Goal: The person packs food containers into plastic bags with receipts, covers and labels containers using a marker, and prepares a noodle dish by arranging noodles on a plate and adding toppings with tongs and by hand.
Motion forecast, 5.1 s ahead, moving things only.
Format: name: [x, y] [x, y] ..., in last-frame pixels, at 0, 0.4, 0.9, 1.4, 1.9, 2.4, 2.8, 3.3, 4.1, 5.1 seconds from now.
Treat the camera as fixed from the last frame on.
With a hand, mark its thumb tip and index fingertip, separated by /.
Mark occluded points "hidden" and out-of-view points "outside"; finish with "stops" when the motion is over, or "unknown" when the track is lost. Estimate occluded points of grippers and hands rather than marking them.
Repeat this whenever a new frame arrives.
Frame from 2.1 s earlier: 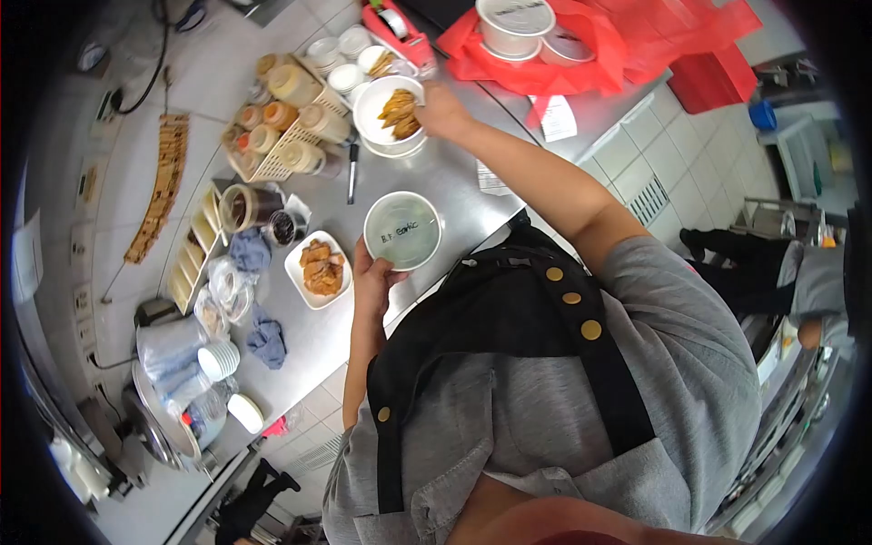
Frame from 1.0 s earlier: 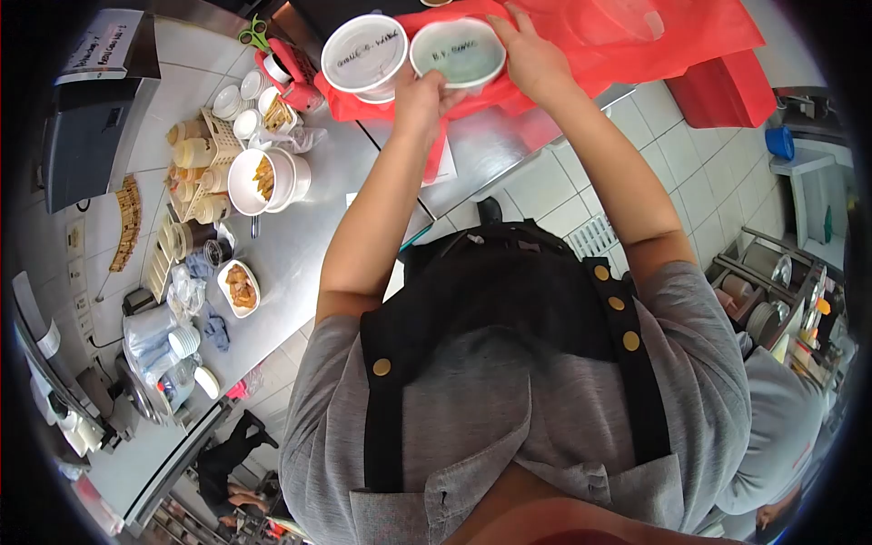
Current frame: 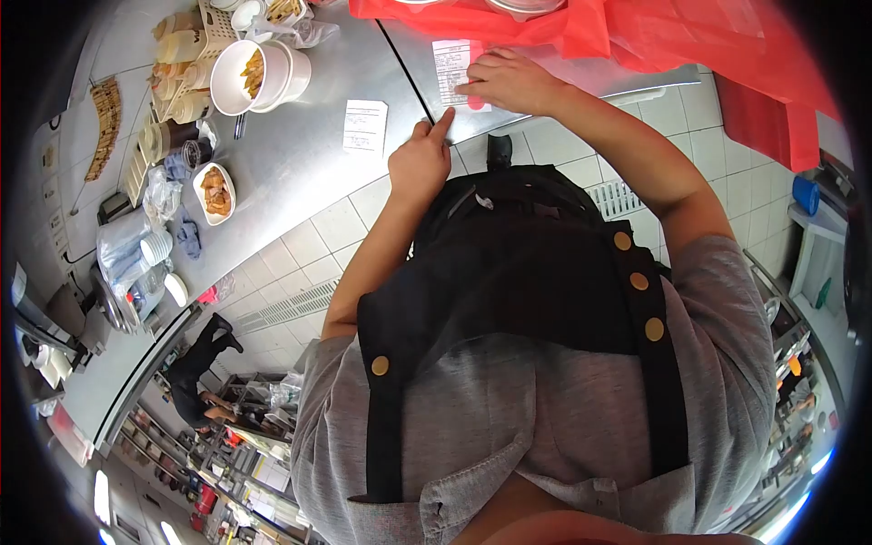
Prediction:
left hand: [441, 146]/[449, 113] [438, 142]/[448, 115] [444, 141]/[438, 105] [439, 136]/[431, 105] [433, 132]/[413, 95] [444, 130]/[436, 94] [458, 128]/[458, 92] [398, 128]/[389, 95] [405, 32]/outside [578, 13]/outside
right hand: [486, 97]/[460, 90] [486, 94]/[467, 76] [471, 101]/[444, 73] [468, 100]/[446, 52] stops

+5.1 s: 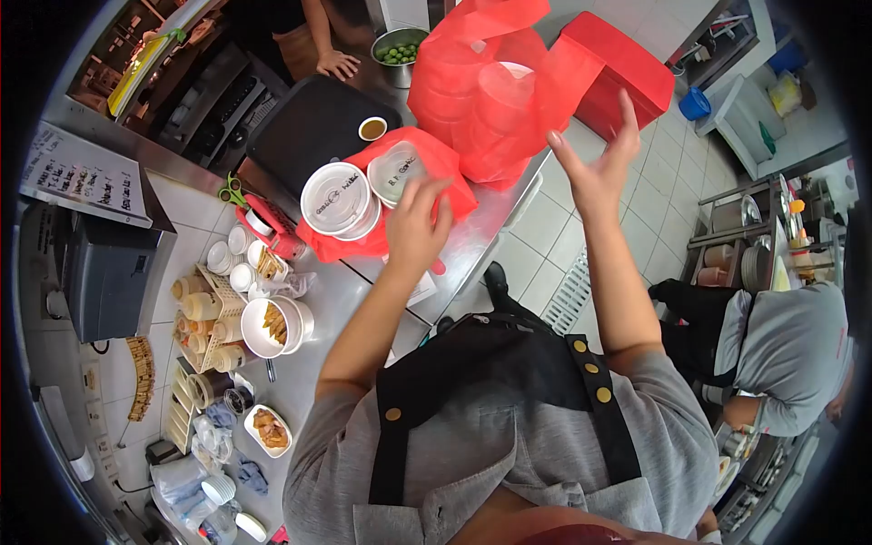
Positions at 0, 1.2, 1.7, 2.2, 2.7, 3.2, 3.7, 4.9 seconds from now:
red carrier bag: [386, 218] [386, 218] [386, 218] [386, 218] [386, 218] [433, 179] [436, 178] [331, 175]
red carrier bag: [488, 95] [513, 92] [507, 91] [527, 84] [534, 110] [477, 111] stops
lidded white tub of rice: [507, 87] [507, 87] [507, 87] [528, 86] [499, 89] [349, 161] [391, 152] [394, 170]
left hand: [443, 202]/[447, 178] [454, 122]/[463, 112] [458, 154]/[455, 159] [493, 102]/[496, 84] [493, 134]/[485, 122] [357, 212]/[341, 212] [391, 187]/[372, 184] [206, 179]/[228, 158]
right hand: [552, 135]/[615, 95] [584, 160]/[594, 152] [574, 155]/[583, 146] [596, 149]/[593, 107] [597, 125]/[583, 92] [478, 205]/[471, 180] [470, 123]/[449, 132] [430, 47]/[405, 42]

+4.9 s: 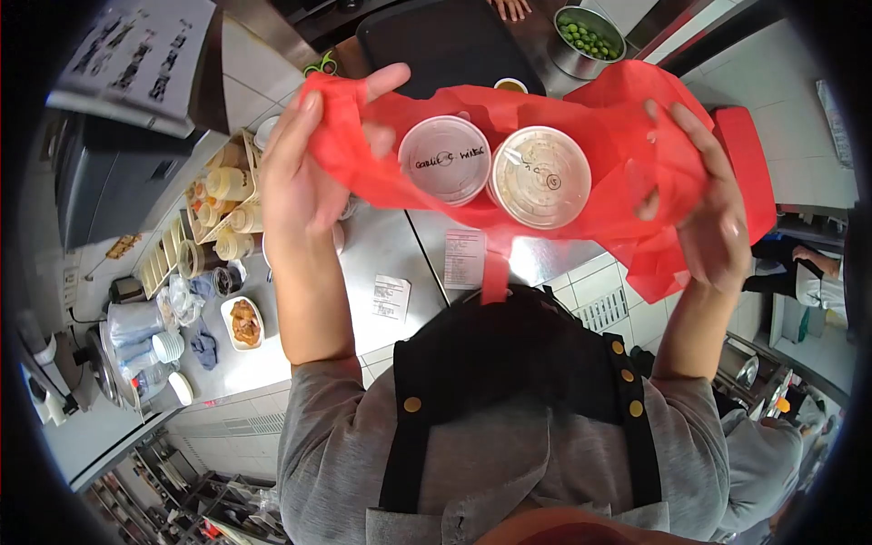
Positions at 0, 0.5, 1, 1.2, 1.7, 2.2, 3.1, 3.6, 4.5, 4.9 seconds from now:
red carrier bag: [497, 204] [544, 142] [532, 208] [491, 201] [483, 230] [479, 225] [519, 219] [524, 231] [514, 232] [532, 230]
lidded white tub of rice: [540, 177] [540, 177] [540, 177] [540, 177] [540, 177] [540, 177] [554, 184] [562, 188] [557, 182] [559, 197]
long printed order receipt: [465, 258] [465, 258] [465, 258] [465, 258] [462, 262] [500, 348] [538, 250] [495, 218] [515, 196] [512, 181]
left hand: [307, 96]/[356, 78] [575, 234]/[522, 42] [637, 159]/[621, 77] [510, 148]/[472, 66] [406, 210]/[329, 105] [431, 387]/[367, 374] [574, 212]/[587, 190] [527, 197]/[526, 176] [538, 176]/[519, 149] [527, 149]/[519, 137]
right hand: [730, 211]/[675, 111] [729, 349]/[710, 77] [701, 389]/[698, 294] [524, 317]/[528, 310] [461, 237]/[458, 236] [496, 366]/[487, 330] [557, 186]/[551, 131] [569, 234]/[593, 133] [572, 223]/[568, 164] [594, 248]/[609, 194]

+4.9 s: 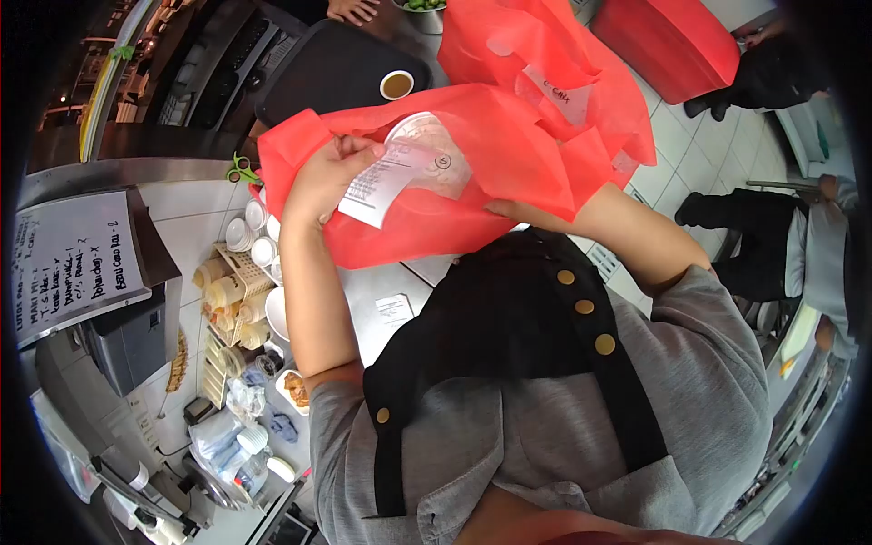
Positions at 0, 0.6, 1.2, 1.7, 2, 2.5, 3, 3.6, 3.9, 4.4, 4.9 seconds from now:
red carrier bag: [450, 204] [421, 209] [376, 295] [458, 244] [505, 232] [472, 249] [465, 273] [466, 270] stops
long printed order receipt: [381, 184] [413, 189] [413, 189] [413, 189] [427, 176] [405, 187] [414, 199] [414, 199] [415, 198] [416, 198] [411, 193]
left hand: [381, 147]/[378, 139] [310, 276]/[275, 250] [192, 416]/[236, 237] [204, 291]/[153, 312] [452, 208]/[420, 132] [384, 210]/[386, 199] [384, 233]/[385, 208] [381, 234]/[384, 209] [381, 235]/[384, 209] [383, 235]/[386, 209] [376, 242]/[372, 210]
right hand: [494, 194]/[465, 138] [574, 144]/[563, 81] [529, 268]/[433, 143] [699, 222]/[545, 105] [692, 229]/[528, 120] [642, 234]/[514, 125] [613, 252]/[537, 123] [589, 229]/[533, 134] [589, 235]/[535, 135] [589, 227]/[539, 136] [559, 236]/[497, 131]

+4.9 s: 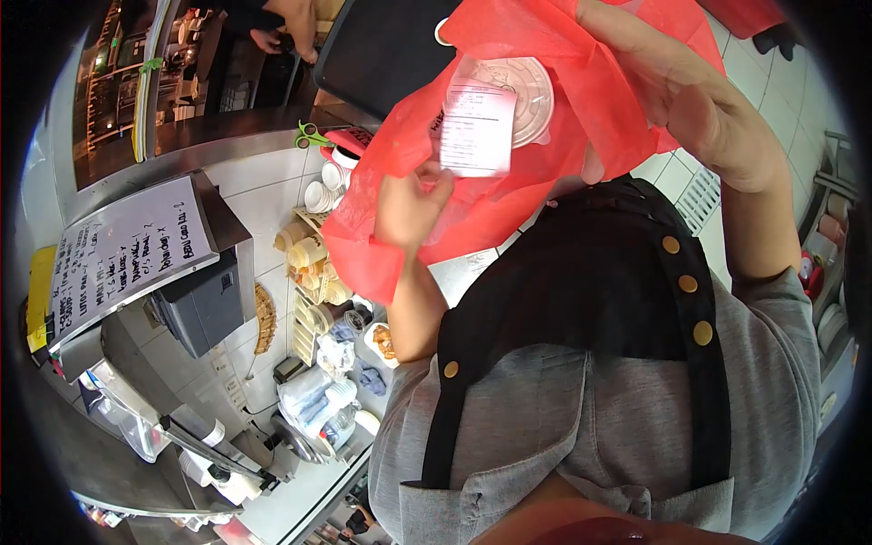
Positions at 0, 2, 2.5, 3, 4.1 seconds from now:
red carrier bag: [515, 180] hidden [231, 69] [273, 41] [267, 36]
small cup of brown sauce: [441, 31] [441, 31] [441, 31] [441, 31] [497, 117]

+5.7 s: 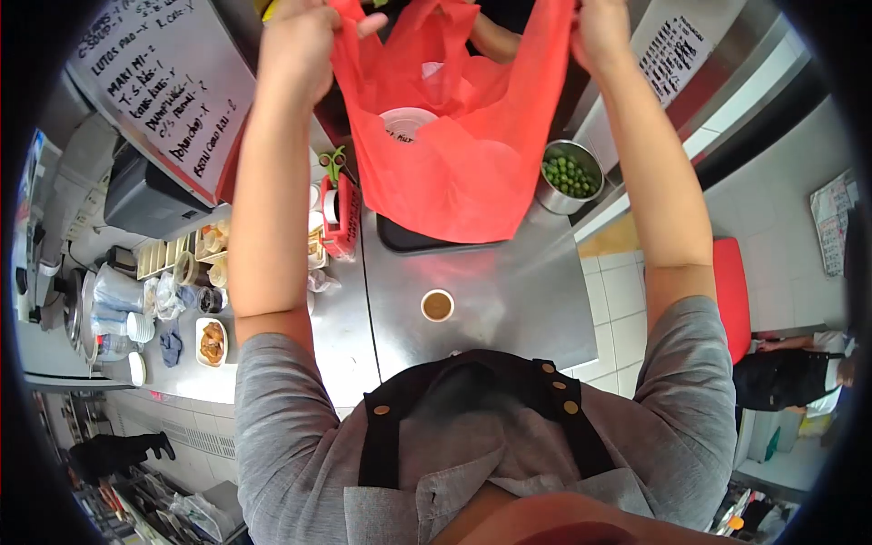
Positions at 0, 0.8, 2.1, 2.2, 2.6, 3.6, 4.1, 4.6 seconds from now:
white paper bowl of fried dumplings: [273, 297] [273, 297] [276, 350] stops
thin pen: hidden hidden hidden hidden [359, 375] [405, 330] [386, 342] [364, 355]
left hand: [338, 21]/outside [345, 109]/[346, 80] [250, 367]/[248, 354] [247, 365]/[244, 354] [213, 352]/[212, 352] unknown
right hand: outside [510, 78]/[490, 53] [348, 351]/[345, 333] [343, 354]/[341, 336] [349, 370]/[350, 361] [398, 329]/[399, 320] unknown

